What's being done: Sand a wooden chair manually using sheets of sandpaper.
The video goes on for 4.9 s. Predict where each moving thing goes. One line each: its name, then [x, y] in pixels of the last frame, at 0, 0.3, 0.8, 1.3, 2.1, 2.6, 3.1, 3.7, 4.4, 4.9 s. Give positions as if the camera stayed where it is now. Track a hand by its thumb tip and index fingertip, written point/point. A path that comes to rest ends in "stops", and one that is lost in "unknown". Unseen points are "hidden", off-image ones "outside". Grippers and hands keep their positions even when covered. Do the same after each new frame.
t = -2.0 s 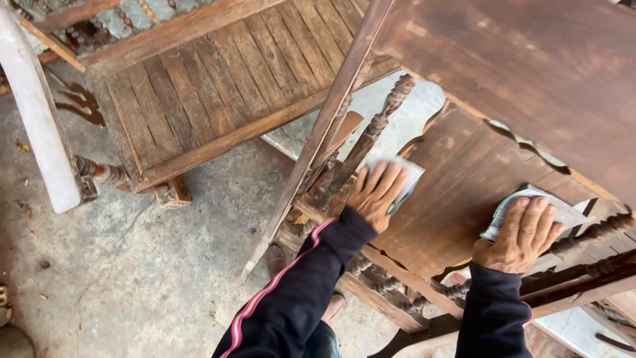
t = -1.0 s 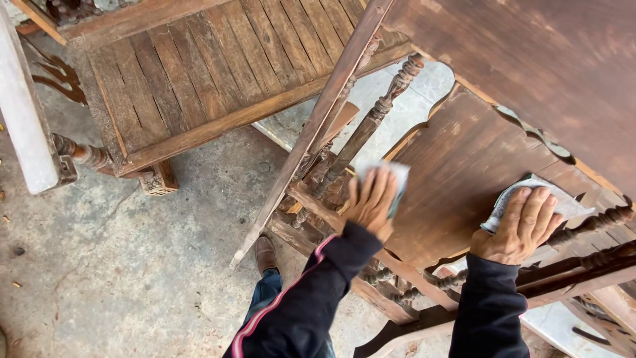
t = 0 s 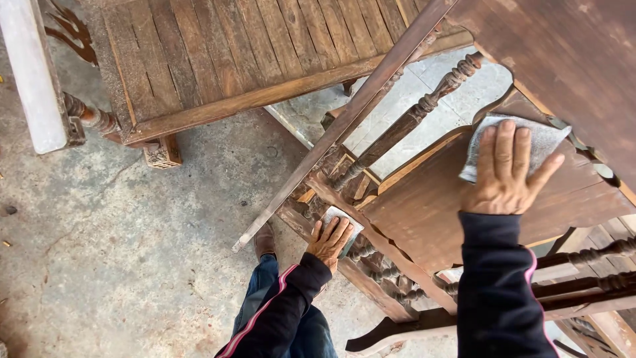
flat folded sandpaper sheet: [342, 229] [340, 228] [339, 229] [335, 229] [338, 230] [342, 228] [340, 227] [340, 218] [394, 201] [401, 189]
crumpled sandpaper sheet: [514, 147] [381, 212] [376, 217] [371, 217] [477, 136] [465, 166] [404, 234] [431, 240] [550, 226] [544, 229]
left hand: [336, 248]/[350, 227] [334, 249]/[349, 226] [334, 249]/[349, 226] [332, 247]/[347, 225] [333, 248]/[349, 224] [337, 248]/[351, 225] [334, 250]/[352, 225] [343, 239]/[357, 217] [393, 219]/[416, 197] [401, 208]/[421, 184]
right hand: [475, 162]/[477, 137] [397, 214]/[382, 198] [392, 225]/[372, 206] [389, 233]/[358, 208] [450, 151]/[449, 126] [472, 183]/[450, 160] [411, 233]/[409, 222] [431, 249]/[427, 223] [520, 239]/[548, 213] [516, 236]/[544, 214]

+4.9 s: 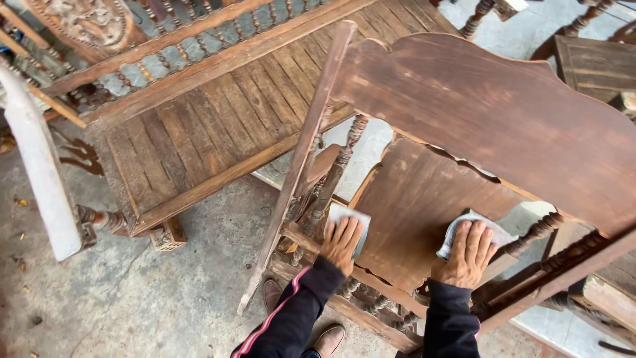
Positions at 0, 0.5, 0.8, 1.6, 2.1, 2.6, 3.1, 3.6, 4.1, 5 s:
flat folded sandpaper sheet: [347, 227] [349, 233] [366, 206] [347, 227] [391, 195] [409, 179] [426, 188] [438, 234] [481, 219] outside
crumpled sandpaper sheet: [472, 235] [462, 238] [461, 237] [456, 241] [456, 246] [452, 251] [451, 262] [568, 352] [547, 318] [516, 217]
left hand: [353, 244]/[360, 219] [355, 253]/[362, 227] [373, 232]/[375, 204] [351, 250]/[360, 223] [381, 218]/[401, 196] [394, 205]/[421, 190] [408, 213]/[440, 199] [423, 249]/[453, 242] [470, 247]/[506, 230] [506, 69]/[555, 9]
right hand: [454, 246]/[466, 222] [443, 258]/[455, 227] [441, 259]/[452, 227] [440, 260]/[447, 230] [441, 255]/[452, 232] [436, 258]/[448, 237] [435, 273]/[449, 246] [545, 356]/[576, 340] [518, 326]/[552, 312] [483, 223]/[531, 205]

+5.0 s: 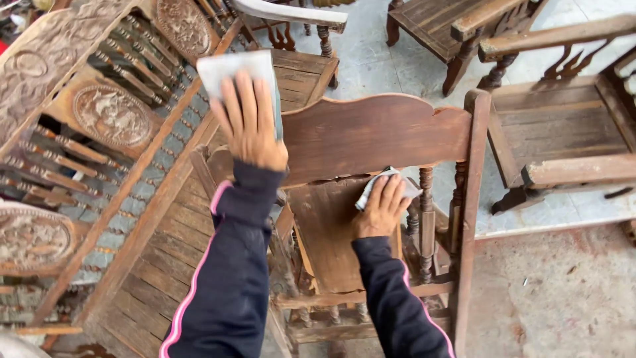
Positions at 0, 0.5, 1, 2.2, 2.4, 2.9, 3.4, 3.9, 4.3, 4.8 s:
flat folded sandpaper sheet: [240, 92] [287, 101] [285, 107] [283, 108] [284, 106] [282, 105] [280, 106] [279, 104] [279, 101] [288, 86]
crumpled sandpaper sheet: [387, 188] [382, 188] [377, 195] [378, 197] [390, 191] [398, 195] [348, 202] [392, 218] [394, 246] [409, 258]
left hand: [275, 127]/[262, 90] [287, 108]/[276, 108] [286, 116]/[275, 116] [284, 116]/[273, 117] [283, 115]/[274, 119] [282, 115]/[272, 117] [279, 116]/[271, 114] [279, 105]/[270, 110] [281, 102]/[273, 103] [292, 98]/[287, 88]
right hand: [373, 205]/[386, 176] [369, 203]/[395, 179] [368, 207]/[393, 185] [370, 208]/[395, 181] [380, 209]/[403, 182] [375, 214]/[394, 181] [340, 217]/[338, 191] [381, 240]/[382, 212] [386, 257]/[381, 234] [420, 272]/[411, 250]

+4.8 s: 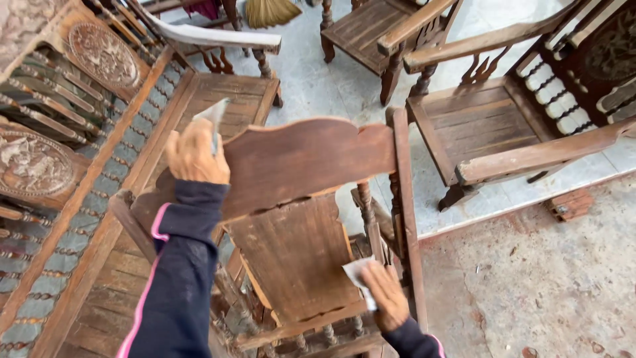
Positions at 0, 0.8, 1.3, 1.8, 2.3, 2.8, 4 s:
flat folded sandpaper sheet: [212, 121] [270, 122] [269, 123] [267, 121] [268, 123] [272, 119] [277, 118]
crumpled sandpaper sheet: [365, 278] [413, 198] [406, 162] [400, 127] [395, 139] [417, 260] [419, 250]
left hand: [218, 134]/[210, 123] [267, 128]/[257, 121] [263, 128]/[254, 124] [262, 127]/[254, 124] [262, 128]/[254, 125] [264, 123]/[257, 121] [267, 122]/[261, 120]
right hand: [377, 291]/[366, 270] [408, 214]/[402, 185] [396, 188]/[394, 153] [398, 160]/[390, 126] [396, 165]/[383, 135] [415, 274]/[405, 250] [417, 260]/[408, 233]

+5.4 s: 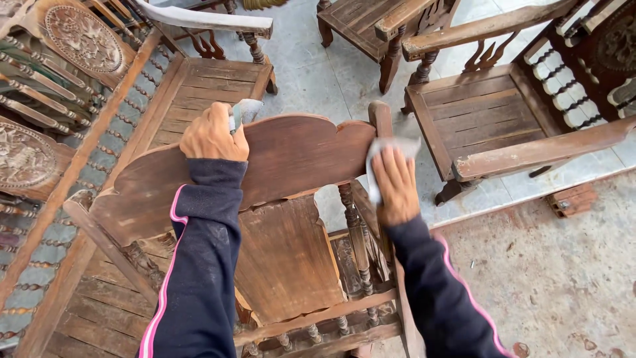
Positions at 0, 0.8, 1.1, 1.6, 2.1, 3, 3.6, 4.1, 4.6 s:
flat folded sandpaper sheet: [243, 112] [184, 158] [247, 175] [177, 193] [148, 200] [323, 198] [357, 174] [295, 180] [184, 205]
crumpled sandpaper sheet: [391, 163] [402, 188] [401, 198] [395, 205] [397, 203] [397, 205] [399, 204] [392, 212] [366, 220]
left hand: [236, 121]/[227, 115] [205, 179]/[187, 150] [268, 201]/[265, 168] [228, 193]/[195, 174] [207, 197]/[177, 179] [333, 216]/[333, 194] [354, 198]/[358, 173] [307, 197]/[298, 175] [226, 209]/[200, 195]
right hand: [382, 188]/[378, 158] [393, 212]/[393, 179] [390, 217]/[395, 190] [383, 216]/[390, 194] [383, 216]/[390, 194] [384, 218]/[390, 193] [387, 216]/[392, 193] [382, 227]/[385, 203] [364, 240]/[357, 216]

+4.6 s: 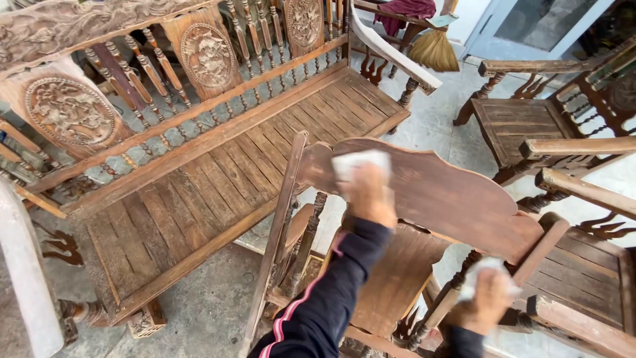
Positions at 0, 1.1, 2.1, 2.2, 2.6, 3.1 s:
flat folded sandpaper sheet: [362, 171] [354, 156] [482, 214] [494, 219] [498, 222] [422, 191]
crumpled sandpaper sheet: [489, 278] [411, 292] [481, 351] [478, 348] outside outside
left hand: [386, 194]/[382, 173] [387, 179]/[378, 154] [460, 227]/[492, 231] [469, 234]/[502, 237] [476, 236]/[508, 240] [407, 209]/[432, 207]
right hand: [473, 293]/[485, 270] [403, 305]/[402, 277] outside/[484, 341] outside/[482, 339] outside outside

